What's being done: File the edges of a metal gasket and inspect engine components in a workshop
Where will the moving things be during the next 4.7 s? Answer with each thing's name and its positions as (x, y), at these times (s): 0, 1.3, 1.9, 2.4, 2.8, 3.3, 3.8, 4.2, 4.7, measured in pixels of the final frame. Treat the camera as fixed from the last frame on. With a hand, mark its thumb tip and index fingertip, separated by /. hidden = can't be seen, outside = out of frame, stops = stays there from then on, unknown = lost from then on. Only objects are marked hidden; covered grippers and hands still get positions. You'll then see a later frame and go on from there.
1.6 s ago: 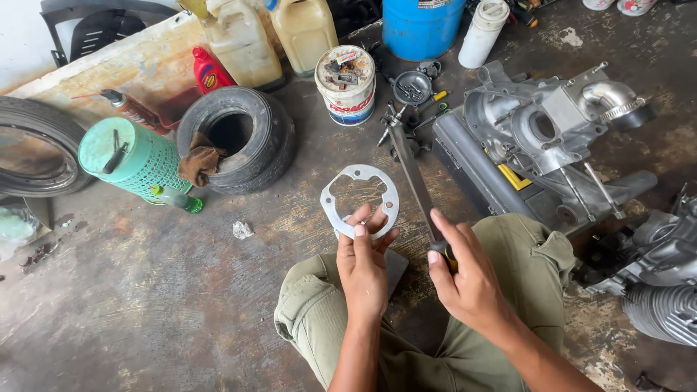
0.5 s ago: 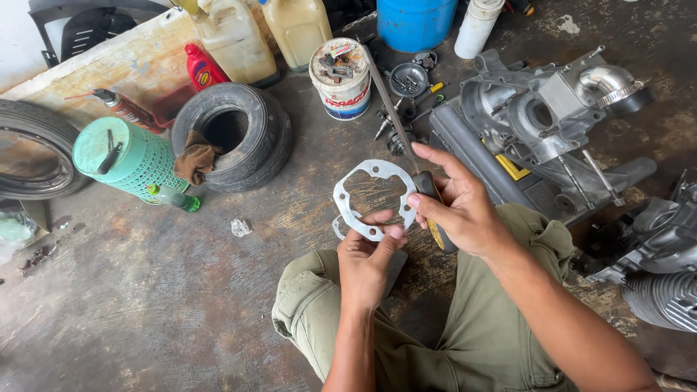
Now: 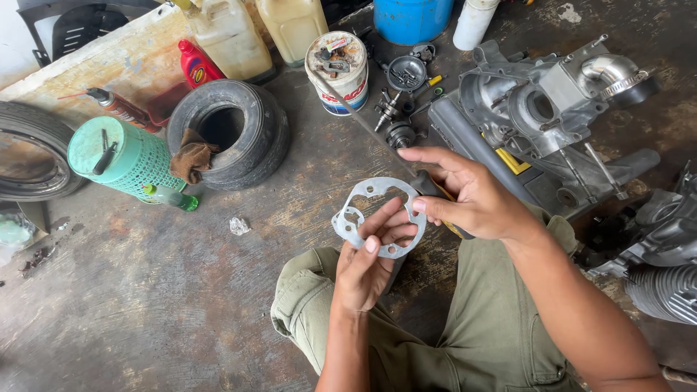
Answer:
large silver metal gasket: (383, 217) (353, 218) (358, 216) (352, 221) (356, 221) (357, 222) (359, 215) (347, 210) (347, 210)
metal file with yellow-black handle: (390, 152) (394, 213) (396, 209) (399, 225) (397, 217) (397, 213) (395, 202) (388, 229) (402, 239)
left hand: (375, 243)/(397, 200) (391, 239)/(373, 199) (396, 242)/(376, 200) (392, 241)/(373, 200) (395, 245)/(378, 200) (395, 242)/(378, 198) (393, 241)/(377, 197) (381, 240)/(365, 201) (364, 238)/(359, 191)
right hand: (420, 208)/(406, 153) (426, 257)/(407, 220) (425, 254)/(410, 217) (426, 272)/(410, 236) (425, 264)/(408, 227) (424, 262)/(408, 224) (426, 251)/(411, 213) (419, 272)/(403, 239) (431, 279)/(415, 247)

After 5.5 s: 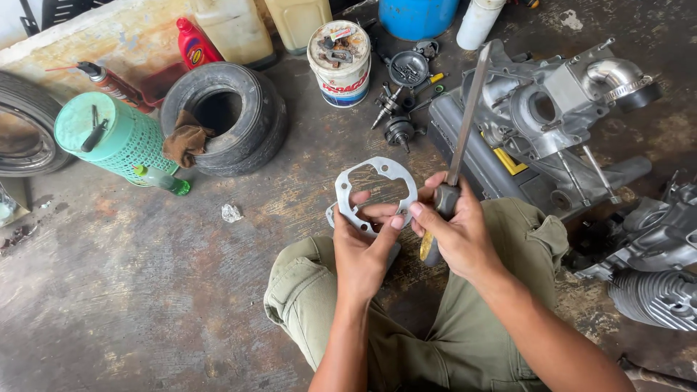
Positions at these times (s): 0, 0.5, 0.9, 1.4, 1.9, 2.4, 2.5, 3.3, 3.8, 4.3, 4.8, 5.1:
large silver metal gasket: (376, 197) (390, 188) (402, 185) (402, 185) (353, 175) (350, 174) (349, 175) (340, 175) (340, 176) (346, 176) stops
metal file with yellow-black handle: (457, 158) (482, 158) (493, 159) (496, 154) (399, 197) (379, 210) (381, 215) (374, 215) (386, 220) (390, 207) (393, 217) (395, 211)
left hand: (403, 223)/(367, 192) (418, 226)/(393, 196) (386, 215)/(400, 207) (382, 213)/(392, 204) (357, 211)/(363, 203) (358, 215)/(366, 214) (356, 215)/(363, 209) (348, 212)/(356, 216) (351, 218)/(357, 218) (358, 220)/(362, 218) (357, 220)/(365, 225) (358, 220)/(364, 224)
right hand: (416, 210)/(426, 187) (422, 208)/(441, 185) (432, 206)/(453, 184) (438, 201)/(456, 180) (412, 249)/(411, 210) (410, 256)/(395, 223) (410, 259)/(396, 227) (401, 257)/(380, 228) (414, 261)/(398, 231) (417, 249)/(403, 219) (419, 257)/(404, 227) (425, 251)/(409, 223)

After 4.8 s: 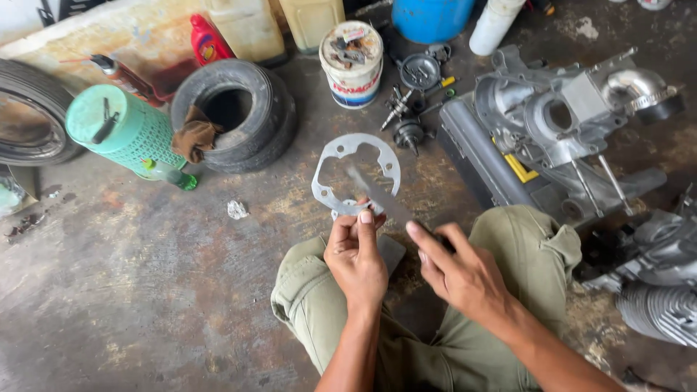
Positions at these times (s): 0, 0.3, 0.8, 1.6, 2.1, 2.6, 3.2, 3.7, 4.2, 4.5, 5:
large silver metal gasket: (356, 174) (355, 172) (357, 172) (356, 172) (361, 170) (360, 170) (360, 169) (403, 168) (410, 162) (402, 173) (407, 182)
metal file with yellow-black handle: (401, 213) (403, 207) (408, 210) (409, 212) (411, 207) (400, 203) (415, 205) (474, 154) (489, 154) (484, 157) (498, 155)
left hand: (365, 216)/(372, 220) (366, 215)/(371, 219) (368, 216)/(372, 220) (362, 213)/(370, 218) (367, 211)/(376, 217) (366, 210)/(377, 217) (366, 208)/(376, 214) (395, 207)/(394, 194) (419, 208)/(415, 199) (400, 201)/(406, 207) (413, 212)/(418, 216)
right hand: (426, 253)/(412, 223) (432, 248)/(417, 220) (435, 250)/(421, 220) (432, 253)/(414, 228) (435, 250)/(415, 224) (428, 246)/(408, 222) (434, 249)/(423, 221) (438, 194)/(445, 167) (443, 193)/(456, 169) (434, 204)/(452, 177) (443, 205)/(461, 183)

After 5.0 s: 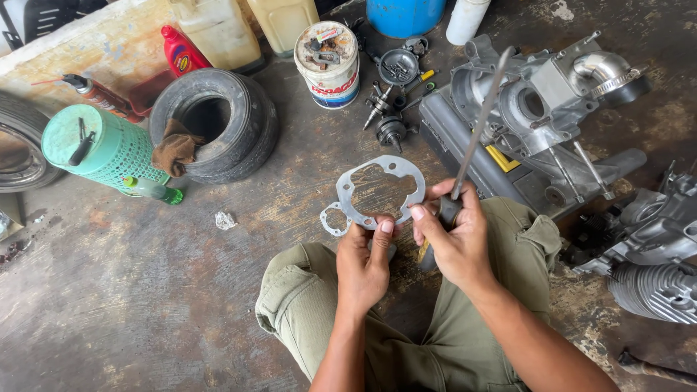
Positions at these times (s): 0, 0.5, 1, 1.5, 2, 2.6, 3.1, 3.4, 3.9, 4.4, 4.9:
large silver metal gasket: (380, 193) (375, 180) (344, 182) (346, 186) (351, 184) (348, 180) (352, 181) (354, 183) (425, 202) (400, 189) (390, 190)
metal file with yellow-black handle: (466, 161) (464, 146) (392, 211) (378, 213) (376, 210) (378, 216) (383, 220) (384, 218) (375, 232) (389, 214) (479, 159)
left hand: (388, 222)/(393, 226) (395, 217)/(368, 190) (359, 219)/(335, 189) (364, 225)/(338, 192) (368, 225)/(327, 185) (359, 225)/(327, 188) (364, 226)/(328, 189) (364, 227)/(331, 191) (383, 251)/(395, 209) (356, 216)/(370, 218) (350, 218)/(362, 216)
right hand: (417, 214)/(433, 190) (410, 207)/(432, 182) (414, 260)/(408, 227) (406, 259)/(390, 226) (406, 260)/(390, 225) (406, 265)/(392, 230) (409, 267)/(395, 234) (410, 263)/(396, 232) (397, 267)/(394, 229) (408, 253)/(407, 210) (428, 215)/(437, 186)

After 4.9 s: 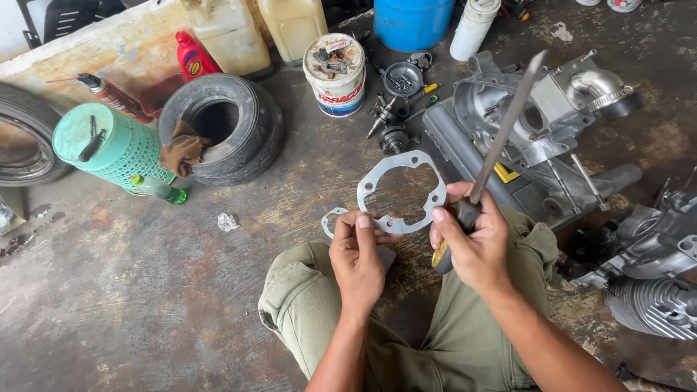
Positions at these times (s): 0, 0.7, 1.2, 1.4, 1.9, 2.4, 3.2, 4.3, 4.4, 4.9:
large silver metal gasket: (401, 193) (357, 193) (341, 193) (344, 193) (346, 193) (341, 193) (340, 194) (335, 193) stops
metal file with yellow-black handle: (489, 166) (469, 175) (390, 224) (387, 217) (385, 225) (385, 225) (384, 229) (380, 228) stops
left hand: (361, 219)/(372, 217) (374, 222)/(369, 196) (366, 228)/(354, 197) (368, 230)/(369, 210) (366, 229)/(354, 200) (361, 227)/(353, 204) (360, 228)/(352, 204) (356, 227)/(344, 200) (358, 231)/(360, 212) (352, 226)/(335, 197)
right hand: (438, 218)/(447, 190) (449, 232)/(456, 191) (417, 263)/(405, 232) (414, 258)/(401, 227) (414, 260)/(400, 232) (414, 264)/(401, 235) (415, 266)/(399, 238) (411, 266)/(396, 236) (410, 258)/(397, 227) (403, 260)/(387, 234)

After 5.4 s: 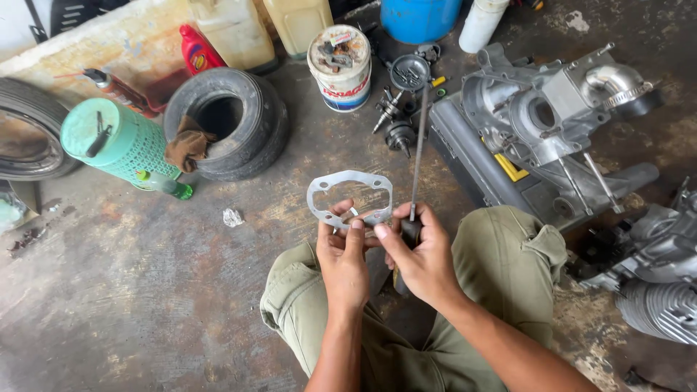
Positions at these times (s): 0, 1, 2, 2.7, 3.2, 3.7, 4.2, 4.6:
large silver metal gasket: (350, 199) (362, 218) (316, 210) (281, 160) (328, 138) (326, 164) (331, 172) (328, 174)
metal file with yellow-black handle: (415, 191) (439, 200) (378, 232) (385, 157) (379, 198) (375, 194) stops
left hand: (355, 224)/(346, 205) (377, 231)/(380, 240) (328, 231)/(339, 226) (279, 205)/(288, 206) (327, 157)/(330, 164) (325, 177)/(329, 181) (329, 186)/(333, 190) (327, 188)/(331, 192)
right hand: (383, 233)/(393, 217) (394, 240)/(409, 226) (375, 259)/(367, 237) (435, 168)/(425, 145) (407, 221)/(401, 211) (393, 182)/(408, 171) (387, 153)/(410, 156) (386, 151)/(404, 140)

